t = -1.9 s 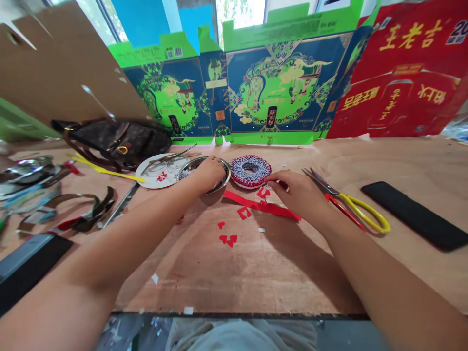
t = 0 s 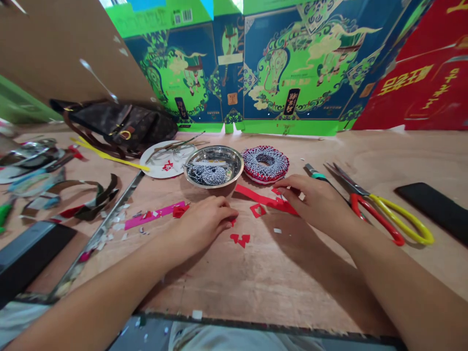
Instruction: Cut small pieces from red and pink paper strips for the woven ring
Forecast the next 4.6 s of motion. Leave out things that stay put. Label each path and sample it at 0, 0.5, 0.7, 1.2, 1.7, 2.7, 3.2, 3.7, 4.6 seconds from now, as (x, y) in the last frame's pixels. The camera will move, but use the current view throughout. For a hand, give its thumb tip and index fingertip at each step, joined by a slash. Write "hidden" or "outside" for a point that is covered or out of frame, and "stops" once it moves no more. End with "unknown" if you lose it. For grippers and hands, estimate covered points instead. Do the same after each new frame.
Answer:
left hand: (232, 223)/(239, 218) (232, 223)/(235, 224) (232, 222)/(238, 218) (231, 221)/(233, 223) (230, 221)/(233, 224) (250, 217)/(247, 211) (243, 219)/(246, 217) (248, 246)/(248, 238) (245, 241)/(248, 241)
right hand: (281, 189)/(273, 189) (278, 194)/(268, 194) (278, 196)/(268, 194) (275, 197)/(266, 197) (275, 197)/(266, 197) (251, 218)/(249, 221) (253, 214)/(250, 219) (263, 202)/(262, 204) (263, 203)/(262, 206)

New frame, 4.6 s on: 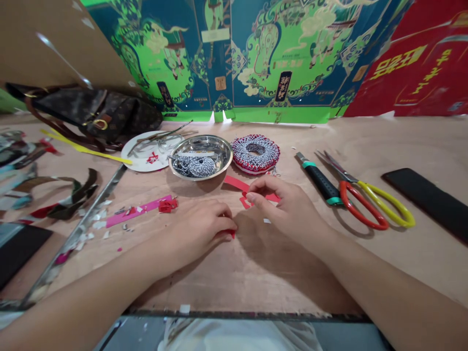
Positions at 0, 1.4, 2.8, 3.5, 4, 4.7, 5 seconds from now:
small red paper hearts: (230, 233) (234, 211) (240, 199) (239, 203) (231, 210) stops
left hand: (233, 235)/(237, 234) (228, 210)/(239, 200) unknown
right hand: (250, 195)/(249, 198) (236, 214)/(232, 210) (243, 198)/(239, 200) (242, 201)/(236, 201) (235, 212)/(231, 207) stops

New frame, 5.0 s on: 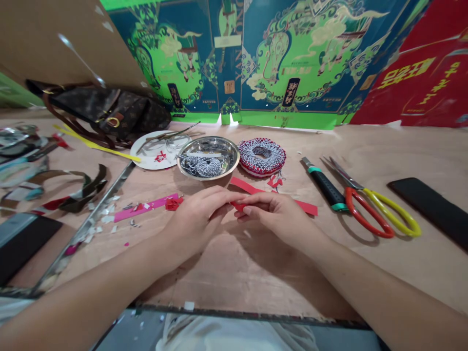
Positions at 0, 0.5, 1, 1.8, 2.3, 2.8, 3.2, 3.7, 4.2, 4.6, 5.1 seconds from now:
left hand: (229, 205)/(246, 201) (234, 212)/(248, 199) (234, 213)/(250, 204) (235, 214)/(256, 203) (240, 208)/(240, 216) (240, 208)/(242, 217) (242, 207)/(241, 214) (243, 209)/(242, 215) (243, 208)/(246, 215) (238, 206)/(240, 213) (237, 213)/(250, 203)
right hand: (240, 210)/(236, 205) (238, 216)/(232, 214) (238, 214)/(235, 209) (236, 219)/(236, 216) (239, 216)/(241, 208) (240, 215)/(241, 207) (240, 215)/(235, 202) (241, 216)/(236, 204) (245, 206)/(240, 203) (241, 209)/(241, 211) (237, 211)/(239, 214)

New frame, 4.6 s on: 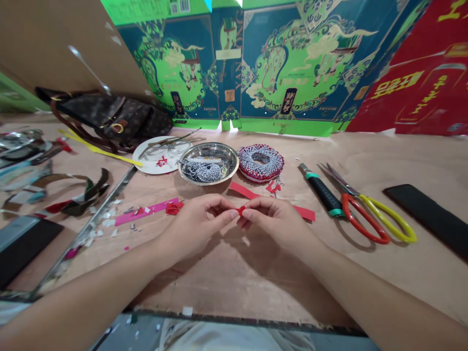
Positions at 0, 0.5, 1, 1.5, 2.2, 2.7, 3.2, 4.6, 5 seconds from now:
blue, white and red woven ring: (260, 162) (260, 162) (260, 162) (260, 162) (260, 162) (259, 161) (277, 137) (299, 125) (314, 119)
small red paper hearts: (241, 211) (238, 216) (241, 218) (220, 176) hidden hidden hidden (224, 177) (224, 177)
red paper cutout scraps: (273, 187) (273, 187) (273, 187) (273, 187) (273, 187) (273, 187) (273, 187) (258, 194) (228, 216)
left hand: (238, 211)/(239, 217) (236, 218)/(249, 209) (242, 220)/(246, 212) (221, 175)/(219, 176) (235, 160)/(234, 159) (255, 151)/(249, 144) (258, 121)/(255, 111) (258, 202)/(260, 202) (220, 214)/(226, 218)
right hand: (240, 214)/(240, 216) (237, 216)/(239, 219) (236, 217)/(240, 220) (250, 204)/(247, 208) (303, 157)/(302, 158) (292, 164)/(291, 161) (299, 156)/(298, 150) (319, 152)/(319, 157) (330, 147)/(334, 152)

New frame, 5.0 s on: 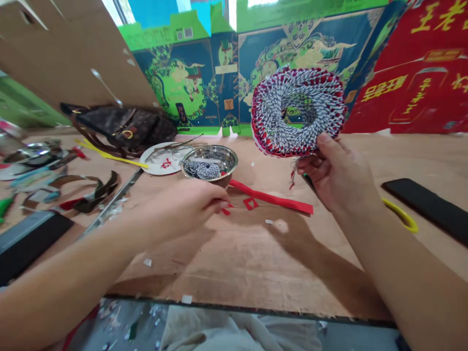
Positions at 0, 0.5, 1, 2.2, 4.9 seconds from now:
blue, white and red woven ring: (298, 112) (273, 127) (270, 131) (270, 162) (258, 171)
pink paper strip: (146, 208) (146, 208) (146, 208) (159, 195) (204, 191)
red paper cutout scraps: (227, 209) (164, 184) stops
clump of red paper scraps: (177, 204) (177, 204) (156, 183) hidden (143, 191)
left hand: (218, 204)/(224, 210) (160, 191)/(158, 189) (163, 187)/(159, 188) (165, 193)/(161, 193) (228, 197)/(229, 198)
right hand: (315, 136)/(320, 142) (294, 148)/(297, 148) (290, 151)/(294, 150) (289, 161)/(289, 159) (313, 161)/(308, 160)

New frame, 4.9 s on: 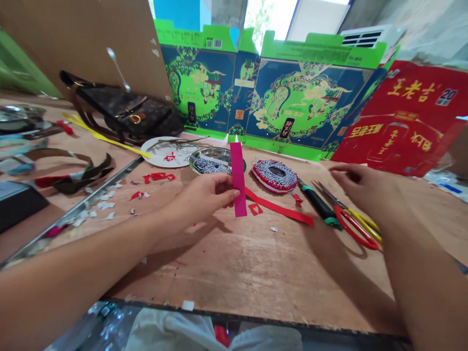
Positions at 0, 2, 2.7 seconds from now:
pink paper strip: (238, 179) (225, 152) (230, 165)
scissors with red and yellow handles: (345, 211) (408, 192) (284, 188)
left hand: (244, 195)/(243, 198) (232, 164)/(226, 163) (242, 177)/(240, 171)
right hand: (321, 175)/(316, 175) (372, 195)/(382, 187) (259, 203)/(262, 183)

